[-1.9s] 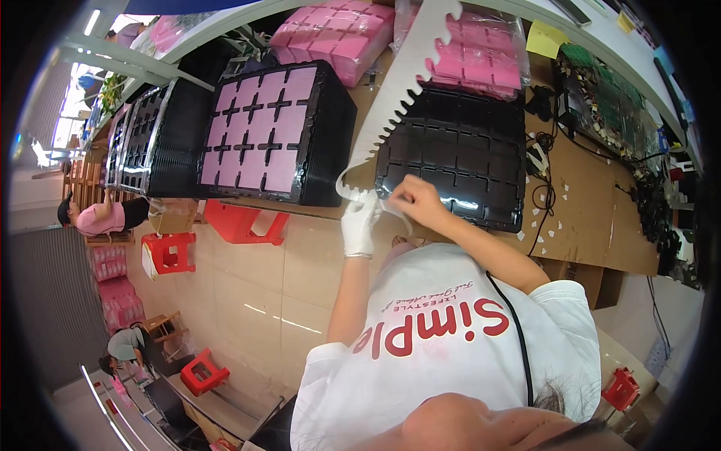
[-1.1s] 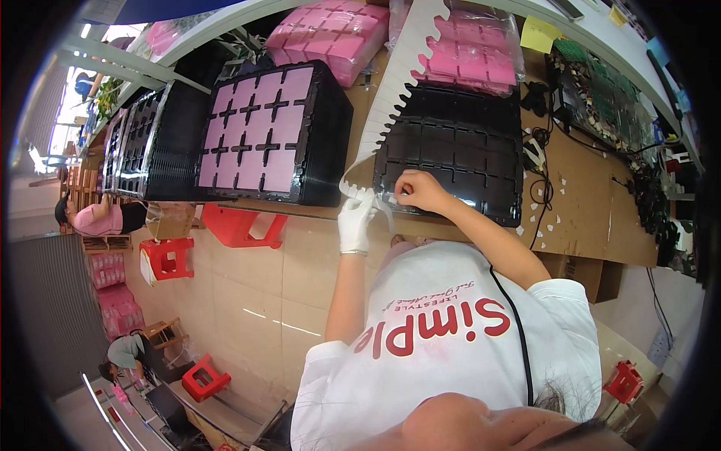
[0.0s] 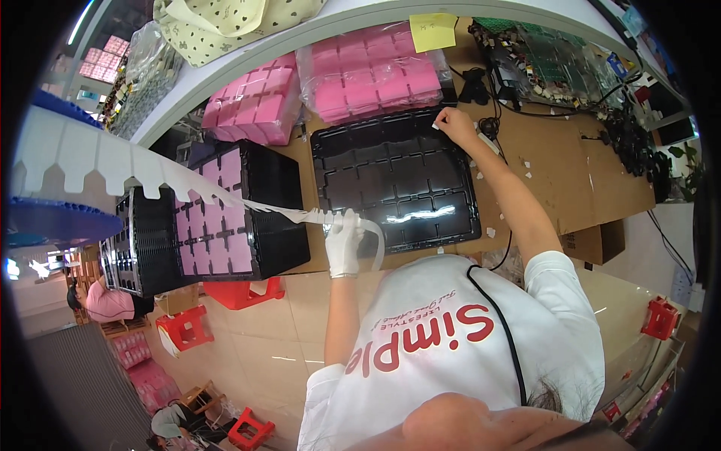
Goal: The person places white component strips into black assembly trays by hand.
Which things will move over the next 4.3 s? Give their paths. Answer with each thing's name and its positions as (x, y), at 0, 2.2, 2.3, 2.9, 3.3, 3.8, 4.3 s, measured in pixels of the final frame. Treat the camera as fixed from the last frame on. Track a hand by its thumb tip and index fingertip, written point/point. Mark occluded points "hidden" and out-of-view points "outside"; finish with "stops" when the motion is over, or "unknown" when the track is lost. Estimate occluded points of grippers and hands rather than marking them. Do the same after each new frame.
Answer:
white notched adhesive tab strip: (242, 203) (296, 203) (295, 205) (244, 204) (224, 268) (313, 201) (313, 201)
pink slotted foam sheet: hidden (375, 85) (375, 85) (375, 85) (375, 85) (367, 85) (380, 103)
small white adhesive tab: hidden (472, 221) (491, 220) hidden hidden hidden hidden
left hand: (351, 211)/(352, 213) (377, 223)/(377, 225) (375, 227)/(374, 228) (357, 276)/(351, 272) (355, 280)/(358, 269) (333, 150)/(336, 149) (316, 134)/(322, 135)
right hand: (436, 122)/(440, 120) (481, 221)/(481, 216) (497, 224)/(498, 220) (541, 186)/(544, 183) (394, 94)/(392, 86) (382, 76)/(388, 73) (436, 117)/(444, 112)

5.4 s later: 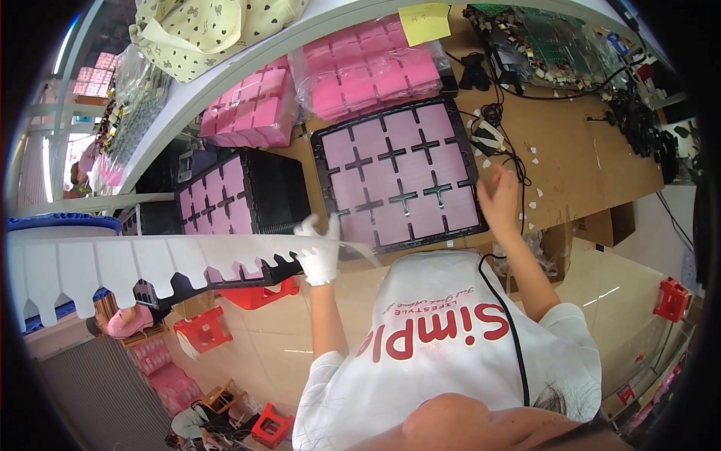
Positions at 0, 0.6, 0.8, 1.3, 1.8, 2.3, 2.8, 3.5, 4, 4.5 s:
white notched adhesive tab strip: (231, 251) (231, 251) (231, 251) (231, 251) (231, 251) (231, 251) (231, 251) (284, 218) (269, 194) (258, 205)
black plastic tray: (397, 175) (397, 175) (397, 175) (400, 174) (233, 208) (222, 226) stops
pink slotted foam sheet: (397, 174) (397, 174) (397, 174) (400, 173) (233, 207) (221, 226) stops
small white adhesive tab: hidden hidden hidden hidden hidden hidden hidden (373, 231) (339, 143) (338, 144)
left hand: (335, 215)/(319, 217) (350, 179)/(335, 161) (364, 247)/(362, 228) (342, 230)/(338, 232) (184, 268)/(183, 267) (285, 253)/(272, 232) (327, 252)/(295, 227) (360, 222)/(360, 218) (324, 230)/(325, 232) (329, 230)/(332, 235)
right hand: (479, 180)/(488, 166) (447, 151)/(449, 128) (469, 224)/(460, 208) (485, 189)/(491, 169) (485, 198)/(486, 175) (475, 196)/(476, 174) (426, 196)/(420, 186) (376, 232)/(377, 228) (336, 138)/(338, 135) (337, 140)/(341, 137)

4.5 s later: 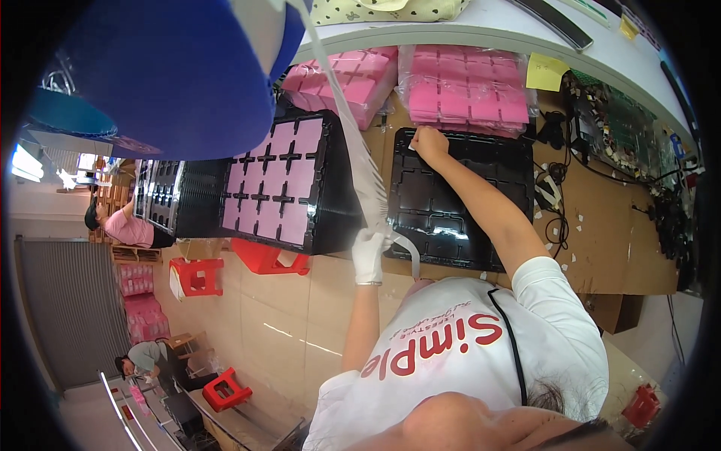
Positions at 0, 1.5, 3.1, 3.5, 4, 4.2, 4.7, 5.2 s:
white notched adhesive tab strip: (360, 163) (351, 221) (395, 187) (404, 197) (388, 182) (385, 185) (389, 185) (359, 198)
small white adhesive tab: hidden hidden (461, 229) (507, 155) (497, 174) (486, 217) hidden hidden
small white adhesive tab: hidden hidden hidden hidden hidden hidden (459, 239) (503, 242)
left hand: (381, 222)/(381, 228) (387, 245)/(386, 245) (453, 207)/(451, 212) (451, 207)/(447, 215) (448, 207)/(444, 216) (452, 211)/(448, 217) (458, 224)/(455, 226) (440, 234)/(436, 236)
right hand: (412, 143)/(416, 141) (413, 224)/(417, 220) (471, 221)/(475, 217) (507, 152)/(512, 151) (499, 172)/(502, 171) (490, 204)/(486, 204) (464, 243)/(469, 240) (506, 240)/(512, 239)

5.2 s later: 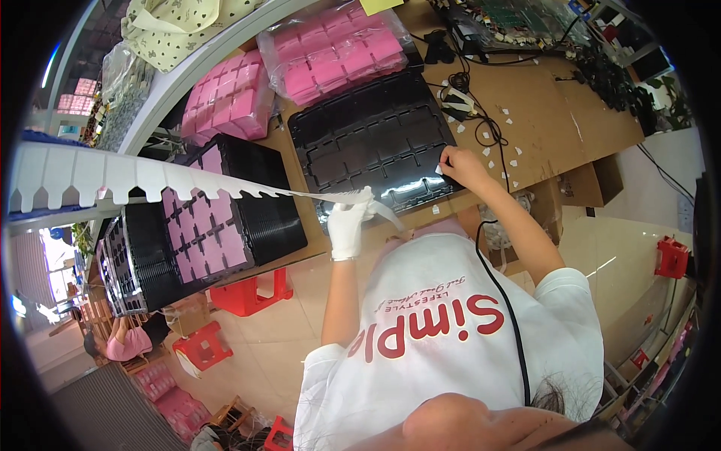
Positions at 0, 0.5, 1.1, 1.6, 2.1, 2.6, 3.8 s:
white notched adhesive tab strip: (254, 188) (240, 200) (226, 305) (238, 125) stops
pink slotted foam sheet: (344, 62) (344, 62) (344, 62) (329, 66) (333, 56) (348, 95) (376, 147)
small white adhesive tab: (439, 169) (505, 163) hidden hidden hidden hidden hidden
left hand: (366, 189)/(366, 194) (350, 215)/(346, 218) (344, 281)/(338, 286) (358, 286)/(359, 284) (304, 147)/(312, 144) (290, 126)/(304, 126) (307, 155)/(297, 149)
right hand: (441, 166)/(446, 162) (508, 167)/(510, 165) (496, 110)/(499, 107) (364, 67)/(363, 66) (361, 83)/(362, 77) (410, 102)/(413, 95) (432, 105)/(432, 92)

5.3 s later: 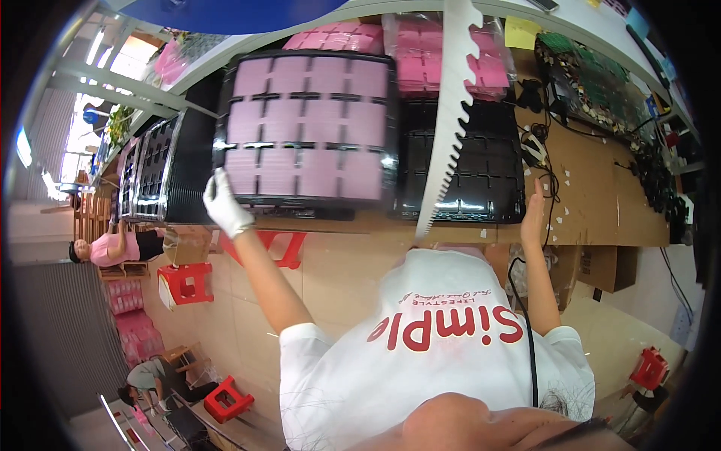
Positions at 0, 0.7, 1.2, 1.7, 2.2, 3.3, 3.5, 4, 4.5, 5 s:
white notched adhesive tab strip: (446, 124) (446, 124) (411, 128) (379, 136) (354, 140) (353, 138) (359, 138) stops
black plastic tray: (306, 130) (268, 149) stops
pink slotted foam sheet: (306, 129) (267, 149) stops
small white adhesive tab: hidden hidden hidden hidden (424, 201) (405, 127) (415, 138) hidden hidden hidden
left hand: (223, 169)/(219, 173) (321, 188)/(311, 159) (418, 194)/(412, 190) (410, 190)/(410, 195) (403, 185)/(402, 187) (388, 193)/(386, 199) (385, 195)/(384, 203) (389, 199)/(389, 204) stops
right hand: (534, 193)/(536, 178) (516, 190)/(518, 173) (443, 195)/(436, 190) (419, 211)/(420, 209) (430, 204)/(431, 201) (406, 123)/(408, 121) (417, 132)/(416, 132) (403, 211)/(407, 208) (407, 195)/(409, 192) (412, 199)/(412, 197)

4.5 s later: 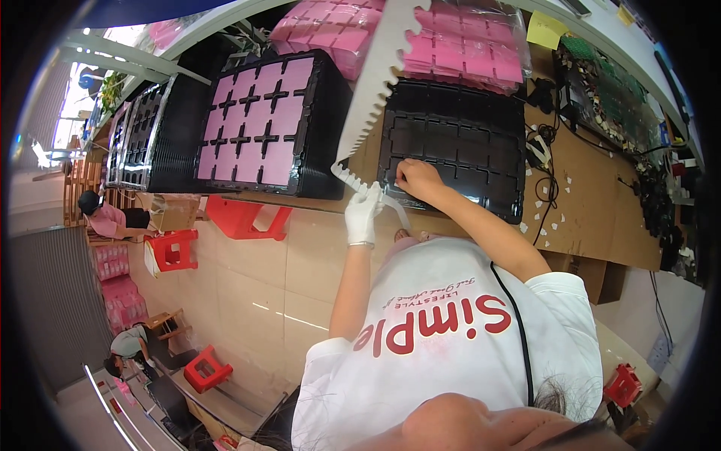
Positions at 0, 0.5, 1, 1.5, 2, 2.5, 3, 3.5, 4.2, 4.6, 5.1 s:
white notched adhesive tab strip: (359, 116) (357, 117) (374, 114) (305, 118) (301, 111) (318, 106) (352, 95) (401, 98) (379, 124) (369, 137) (362, 139)
small white adhesive tab: hidden hidden (422, 184) (499, 118) (480, 154) hidden hidden hidden hidden hidden hidden
left hand: (377, 184)/(377, 193) (377, 184)/(377, 192) (412, 169)/(414, 173) (410, 164)/(409, 174) (406, 172)/(406, 178) (381, 180)/(381, 184) (409, 180)/(407, 180) (470, 190)/(465, 193) (486, 193)/(483, 196) (482, 187)/(480, 190) (490, 182)/(489, 188)
right hand: (399, 180)/(402, 176) (404, 185)/(405, 182) (424, 184)/(426, 182) (501, 117)/(503, 119) (487, 148)/(481, 147) (422, 208)/(426, 200) (458, 198)/(461, 196) (564, 259)/(568, 257) (512, 213)/(510, 209) (501, 211)/(496, 201) (501, 213)/(492, 203)

